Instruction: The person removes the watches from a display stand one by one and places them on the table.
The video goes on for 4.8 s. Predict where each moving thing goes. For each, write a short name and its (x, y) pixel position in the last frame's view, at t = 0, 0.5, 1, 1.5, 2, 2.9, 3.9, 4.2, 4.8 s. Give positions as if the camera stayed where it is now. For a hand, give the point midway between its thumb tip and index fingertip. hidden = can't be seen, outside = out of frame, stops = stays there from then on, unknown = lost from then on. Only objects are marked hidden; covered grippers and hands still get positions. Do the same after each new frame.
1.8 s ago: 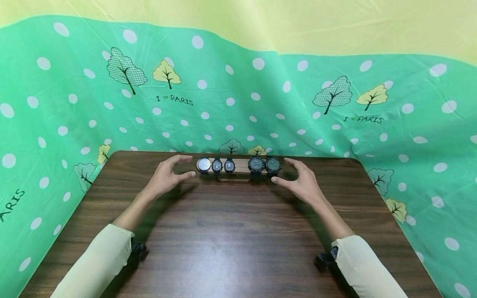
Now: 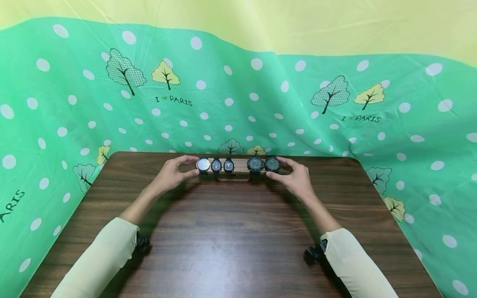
black digital sports watch: (272, 165) (279, 165) (286, 166) (291, 166) (297, 168) (305, 167) (309, 168) stops
right hand: (280, 166) (287, 166) (294, 166) (299, 167) (305, 169) (314, 168) (319, 169) stops

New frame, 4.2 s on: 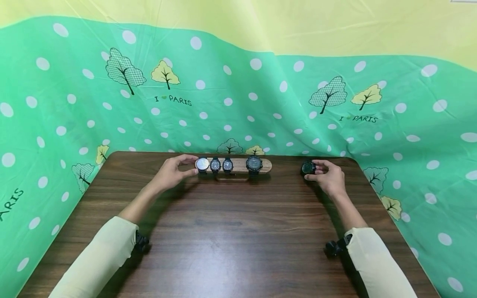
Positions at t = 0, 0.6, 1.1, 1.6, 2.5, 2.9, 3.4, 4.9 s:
right hand: (317, 169) (315, 171) (315, 171) (314, 167) (300, 166) (288, 166) (277, 165) (264, 167)

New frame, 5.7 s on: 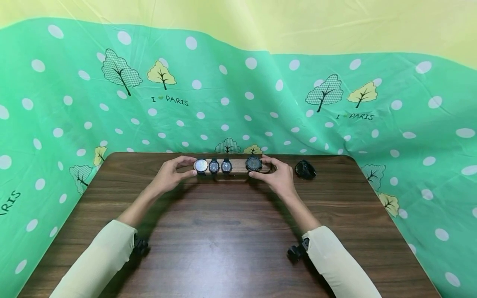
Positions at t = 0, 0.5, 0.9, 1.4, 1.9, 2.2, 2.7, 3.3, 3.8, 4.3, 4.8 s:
black digital sports watch: (253, 164) (254, 164) (257, 164) (260, 163) (266, 163) (272, 164) (278, 167) (280, 170) (279, 171) (278, 175) (274, 180)
right hand: (262, 167) (264, 167) (266, 166) (269, 166) (276, 165) (281, 166) (287, 170) (290, 173) (289, 175) (288, 178) (285, 183)

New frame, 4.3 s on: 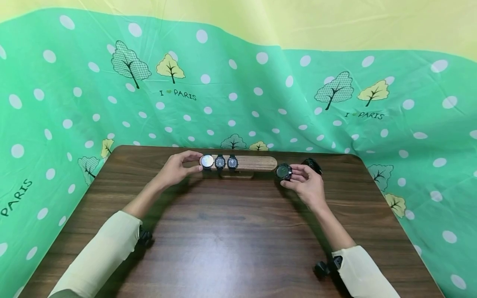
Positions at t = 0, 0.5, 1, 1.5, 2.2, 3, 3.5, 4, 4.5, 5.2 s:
black digital sports watch: (284, 172) (280, 178) (274, 182) (268, 187) stops
right hand: (295, 176) (292, 181) (285, 185) (279, 188) (274, 192) (276, 187) (279, 183) (281, 179) (283, 175) (284, 167)

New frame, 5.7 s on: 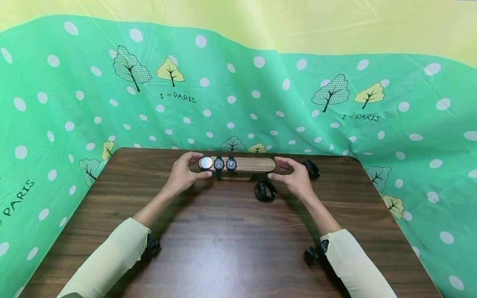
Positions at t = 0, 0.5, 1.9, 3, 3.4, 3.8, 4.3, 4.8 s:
large round analog watch with reflective face: (206, 163) (205, 163) (203, 162) (199, 162) stops
left hand: (214, 165) (214, 165) (211, 164) (207, 164) (206, 164) stops

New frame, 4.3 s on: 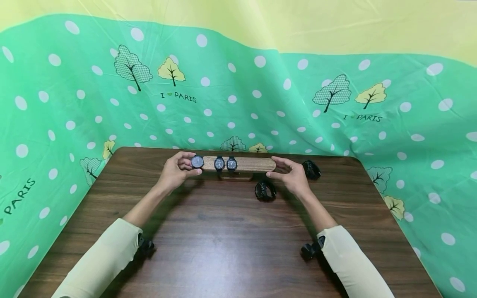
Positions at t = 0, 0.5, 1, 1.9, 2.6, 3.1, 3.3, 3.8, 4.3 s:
large round analog watch with reflective face: (197, 162) (196, 162) (195, 162) (190, 165) (190, 168) (191, 169) (192, 171) (193, 174) (197, 179)
left hand: (204, 163) (204, 164) (202, 164) (197, 167) (197, 170) (200, 170) (200, 172) (201, 177) (205, 181)

